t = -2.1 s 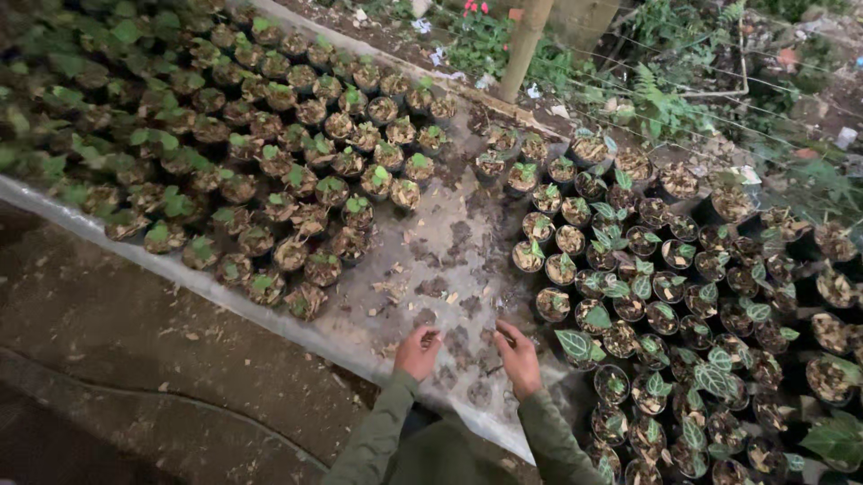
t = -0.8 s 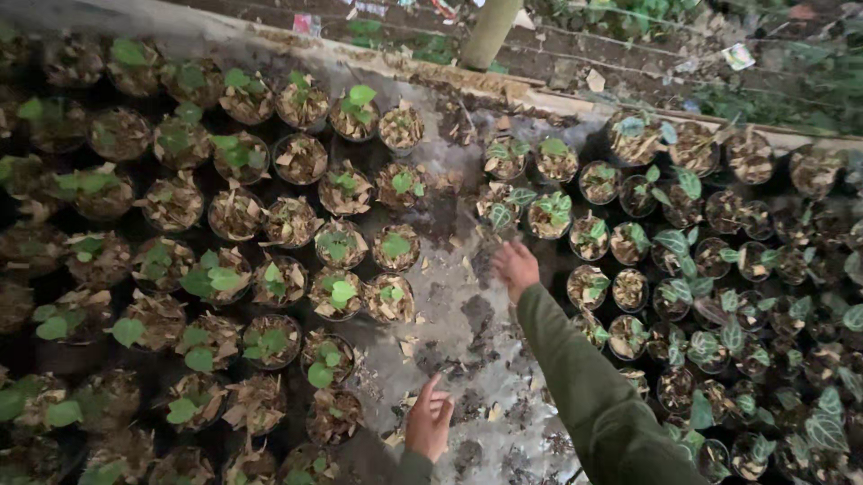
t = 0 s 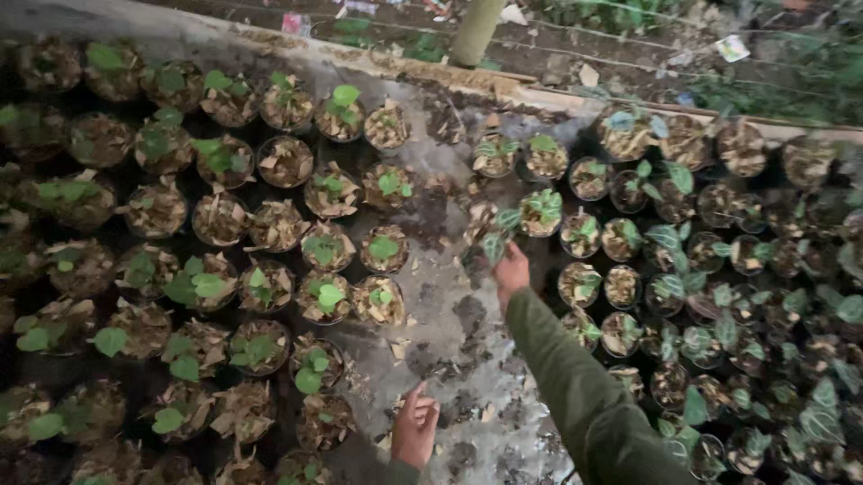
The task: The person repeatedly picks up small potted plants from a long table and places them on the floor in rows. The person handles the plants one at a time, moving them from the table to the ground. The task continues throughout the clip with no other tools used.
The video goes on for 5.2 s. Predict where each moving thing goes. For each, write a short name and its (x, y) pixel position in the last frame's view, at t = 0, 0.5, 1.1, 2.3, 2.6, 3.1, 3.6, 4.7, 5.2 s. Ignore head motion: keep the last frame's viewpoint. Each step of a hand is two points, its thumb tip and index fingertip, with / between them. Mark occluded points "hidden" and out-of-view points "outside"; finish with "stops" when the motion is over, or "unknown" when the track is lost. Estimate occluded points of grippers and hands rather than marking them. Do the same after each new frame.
small potted plant with two white-veined leaves: (491, 229) (471, 338) (499, 438) outside outside outside outside outside outside
left hand: (436, 405)/(424, 385) (436, 408)/(425, 381) (482, 471)/(481, 448) outside outside outside outside outside outside
right hand: (497, 260)/(505, 238) (493, 377)/(490, 354) outside outside outside outside outside outside outside

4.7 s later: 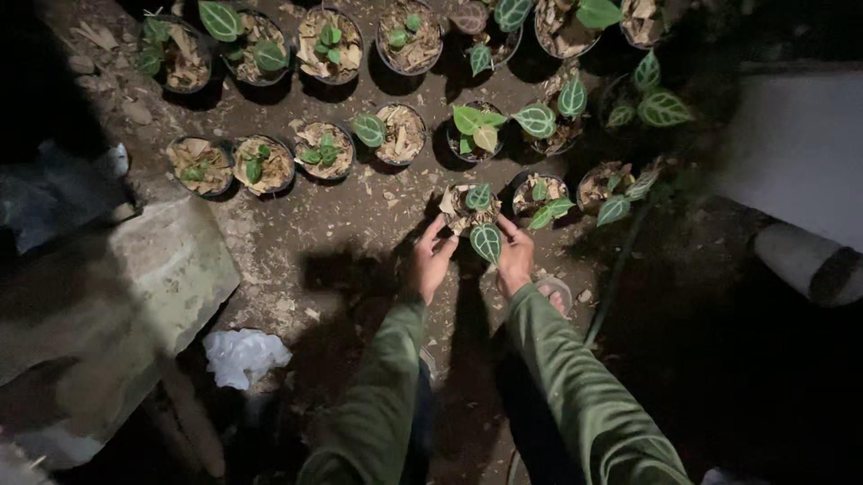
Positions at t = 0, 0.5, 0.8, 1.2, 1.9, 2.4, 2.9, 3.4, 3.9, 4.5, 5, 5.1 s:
small potted plant with two white-veined leaves: (469, 209) (436, 206) stops
left hand: (455, 240)/(442, 216) (447, 240)/(434, 217) (414, 290)/(402, 264) outside/(353, 474) unknown
right hand: (493, 230)/(496, 217) (495, 232)/(495, 218) (509, 271)/(509, 253) outside/(564, 460) unknown

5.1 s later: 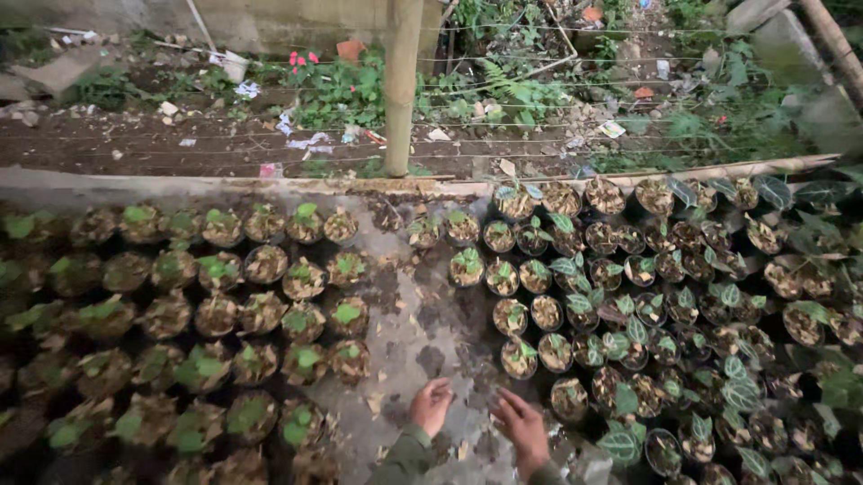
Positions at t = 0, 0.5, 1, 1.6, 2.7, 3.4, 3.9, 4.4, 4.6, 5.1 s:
small potted plant with two rounded striped leaves: (425, 230) (425, 230) (420, 180) (410, 287) outside outside outside outside outside outside
left hand: (454, 387)/(451, 375) (428, 233)/(410, 222) (422, 189)/(411, 186) (408, 292)/(403, 287) outside outside outside outside outside outside
right hand: (502, 400)/(498, 389) (495, 365)/(494, 356) (491, 372)/(490, 360) (490, 379)/(488, 368) outside outside outside outside outside outside

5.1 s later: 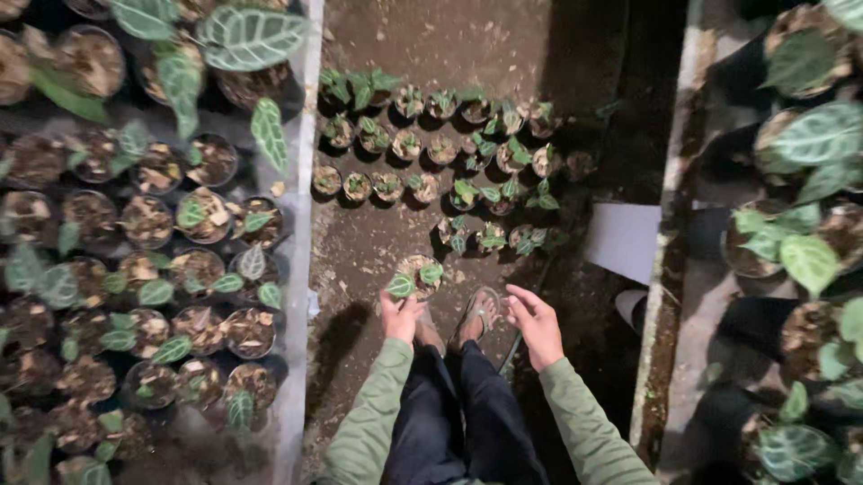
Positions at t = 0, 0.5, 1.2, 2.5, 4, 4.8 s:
small potted plant with two rounded striped leaves: (417, 278) (422, 237) (427, 226) (406, 215) stops
left hand: (412, 297)/(395, 285) (420, 250)/(403, 245) (425, 237)/(413, 229) (421, 264)/(422, 266) outside outside
right hand: (513, 300)/(508, 287) (496, 255)/(493, 248) (490, 250)/(488, 244) (483, 257)/(480, 251) (295, 477)/(283, 432) outside

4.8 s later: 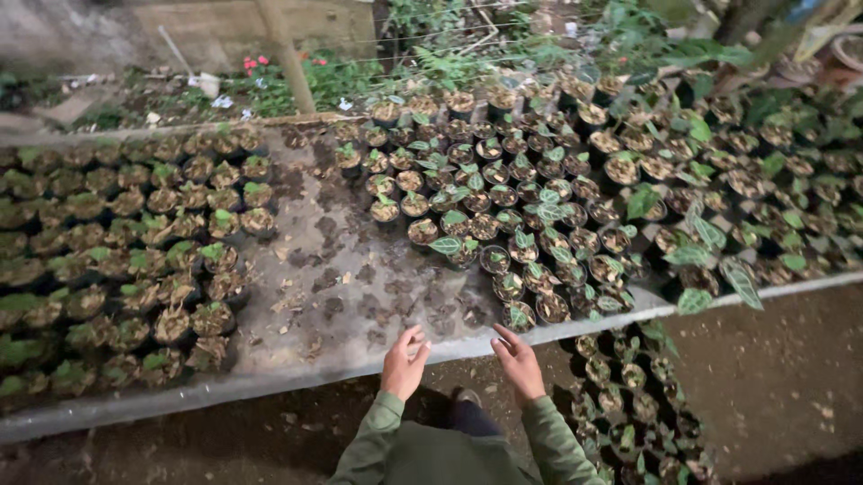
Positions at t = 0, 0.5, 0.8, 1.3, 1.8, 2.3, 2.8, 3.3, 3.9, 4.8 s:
small potted seedling with bright green leaves: (384, 210) (384, 210) (384, 210) (384, 210) (384, 210) (394, 199) (377, 219) (428, 244) (532, 333) (577, 416)
left hand: (428, 345)/(418, 327) (442, 285)/(430, 273) (441, 275)/(431, 266) (413, 238)/(404, 232) (393, 207)/(378, 202) (389, 197)/(379, 194) (370, 218)/(362, 212) (414, 245)/(412, 236) (512, 330)/(519, 318) (554, 403)/(576, 394)
right hand: (494, 342)/(495, 326) (501, 275)/(499, 262) (488, 259)/(485, 248) (458, 235)/(457, 229) (417, 215)/(420, 210) (421, 217)/(422, 214) (423, 228)/(423, 225) (452, 262)/(455, 257) (539, 353)/(549, 347) (581, 438)/(593, 438)

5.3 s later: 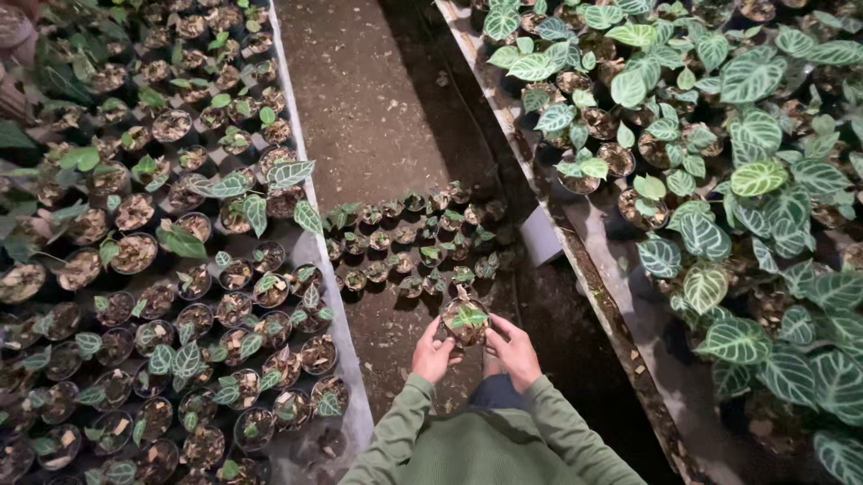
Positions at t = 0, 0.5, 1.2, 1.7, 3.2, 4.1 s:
small potted seedling with bright green leaves: (465, 321) (455, 290) (413, 289) (400, 289) (385, 292) (385, 292)
left hand: (452, 339)/(442, 315) (454, 301)/(435, 291) (413, 286)/(395, 295) (401, 289)/(389, 291) (407, 302)/(396, 303) (413, 277)/(402, 274)
right hand: (488, 333)/(486, 316) (494, 271)/(487, 264) (460, 228)/(456, 226) (442, 251)/(439, 250) (440, 251)/(437, 250) (460, 241)/(450, 237)

